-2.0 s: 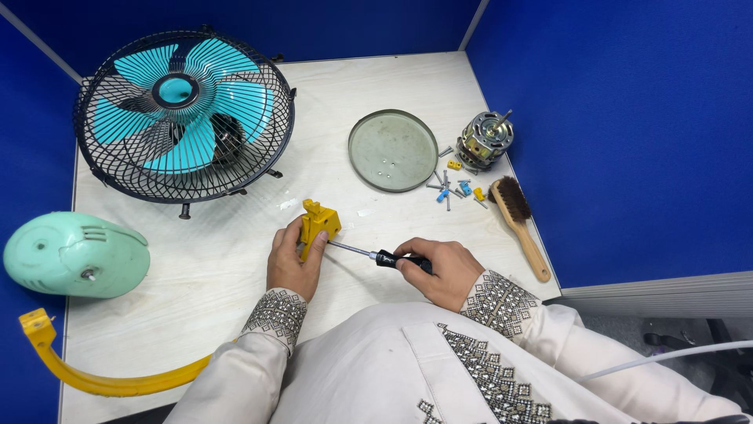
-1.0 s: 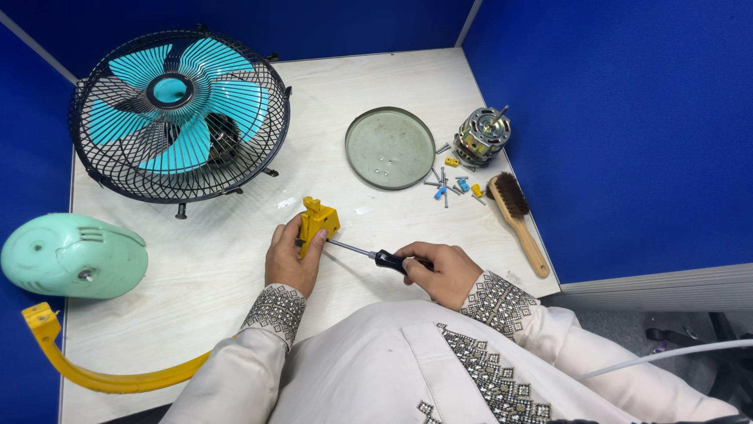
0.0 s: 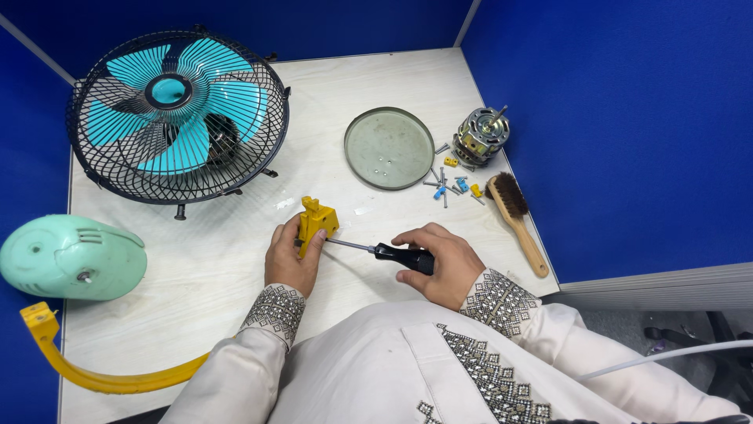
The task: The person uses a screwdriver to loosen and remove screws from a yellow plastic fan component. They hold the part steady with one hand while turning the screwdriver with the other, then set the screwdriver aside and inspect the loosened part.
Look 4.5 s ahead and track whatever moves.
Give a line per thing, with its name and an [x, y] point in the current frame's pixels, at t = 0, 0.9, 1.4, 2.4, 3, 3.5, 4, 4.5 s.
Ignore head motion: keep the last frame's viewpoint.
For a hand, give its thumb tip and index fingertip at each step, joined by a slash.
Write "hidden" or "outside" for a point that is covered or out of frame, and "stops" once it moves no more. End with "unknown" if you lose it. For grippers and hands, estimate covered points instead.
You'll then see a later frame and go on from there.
right hand: [390, 274]/[388, 237] [408, 271]/[407, 255] [402, 269]/[393, 237] [391, 279]/[393, 219] [405, 269]/[409, 260] [402, 269]/[396, 240] [386, 278]/[390, 232] [409, 271]/[400, 257]

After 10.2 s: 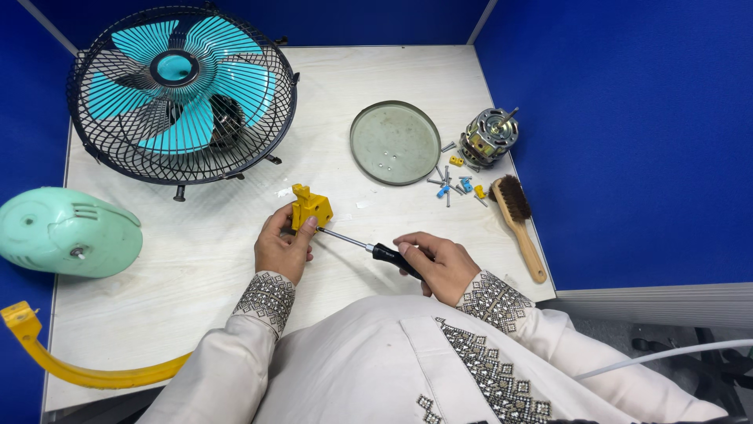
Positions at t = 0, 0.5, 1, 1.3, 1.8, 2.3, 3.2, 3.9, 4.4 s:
black-handled screwdriver: [379, 251] [380, 250] [380, 244] [378, 251] [379, 248] [378, 246] [378, 247] [393, 231] [373, 226]
curved yellow plastic fan bracket: [158, 372] [159, 373] [158, 372] [159, 373] [157, 373] [156, 374] [155, 374] [152, 371] [210, 331]
left hand: [314, 221]/[298, 207] [315, 220]/[298, 206] [314, 219]/[297, 206] [313, 219]/[297, 205] [313, 220]/[295, 206] [312, 220]/[295, 207] [312, 220]/[298, 206] [313, 220]/[303, 208] [365, 231]/[368, 230]
right hand: [406, 256]/[400, 249] [403, 263]/[397, 250] [404, 267]/[393, 234] [399, 264]/[398, 246] [404, 256]/[402, 229] [401, 262]/[399, 222] [400, 268]/[395, 224] [400, 256]/[404, 237] [377, 251]/[387, 234]

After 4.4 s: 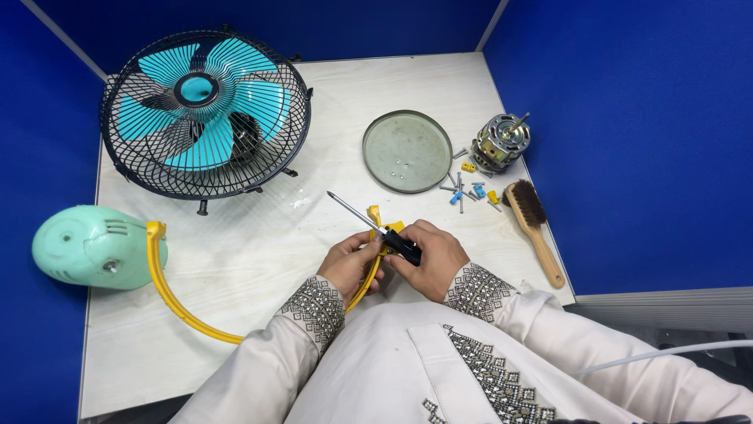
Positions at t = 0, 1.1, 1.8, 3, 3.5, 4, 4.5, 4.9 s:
curved yellow plastic fan bracket: [233, 339] [232, 346] [229, 347] [228, 352] [226, 354] [227, 352] stops

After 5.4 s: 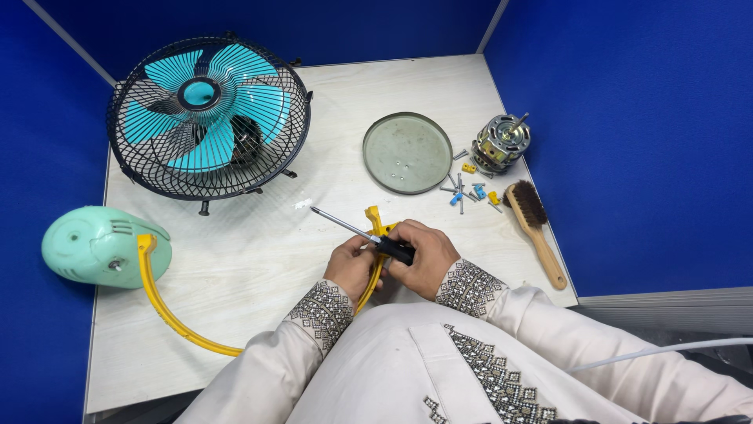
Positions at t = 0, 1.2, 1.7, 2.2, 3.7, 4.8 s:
black-handled screwdriver: [375, 240] [383, 233] [387, 230] [381, 233] [388, 219] [410, 208]
curved yellow plastic fan bracket: [233, 352] [228, 354] [227, 354] [229, 352] [368, 297] [382, 220]
left hand: [375, 245]/[383, 242] [385, 246]/[380, 232] [384, 244]/[377, 231] [389, 247]/[380, 233] [387, 239]/[367, 223] [388, 236]/[371, 215]
right hand: [391, 264]/[395, 245] [395, 257]/[395, 240] [394, 252]/[399, 237] [397, 259]/[400, 240] [398, 250]/[399, 232] [392, 238]/[402, 230]

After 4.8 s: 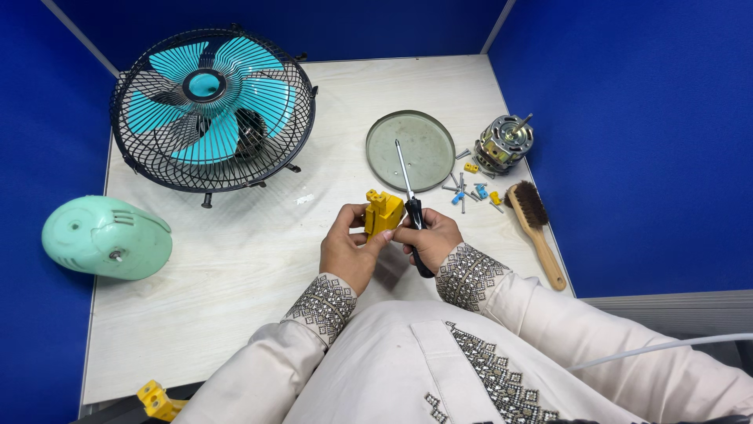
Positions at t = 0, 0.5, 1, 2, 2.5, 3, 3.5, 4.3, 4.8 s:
black-handled screwdriver: [412, 203] [405, 200] [386, 213] [384, 222] [381, 226] [378, 226] [380, 226] [380, 221] [374, 229]
curved yellow plastic fan bracket: [384, 214] [371, 285] [217, 359] [211, 362] [219, 357] [219, 355] [221, 352] [206, 368] [225, 351]
left hand: [389, 231]/[373, 209] [386, 225]/[371, 208] [386, 237]/[379, 223] [381, 237]/[373, 230] [381, 239]/[376, 233] [382, 238]/[376, 231] [380, 243]/[376, 233] [381, 235]/[372, 225] [383, 242]/[374, 227]
right hand: [393, 233]/[403, 225] [389, 230]/[402, 218] [394, 244]/[397, 227] [393, 246]/[397, 227] [390, 255]/[391, 233] [391, 250]/[393, 229] [391, 254]/[392, 233] [391, 245]/[395, 224] [391, 253]/[395, 227]

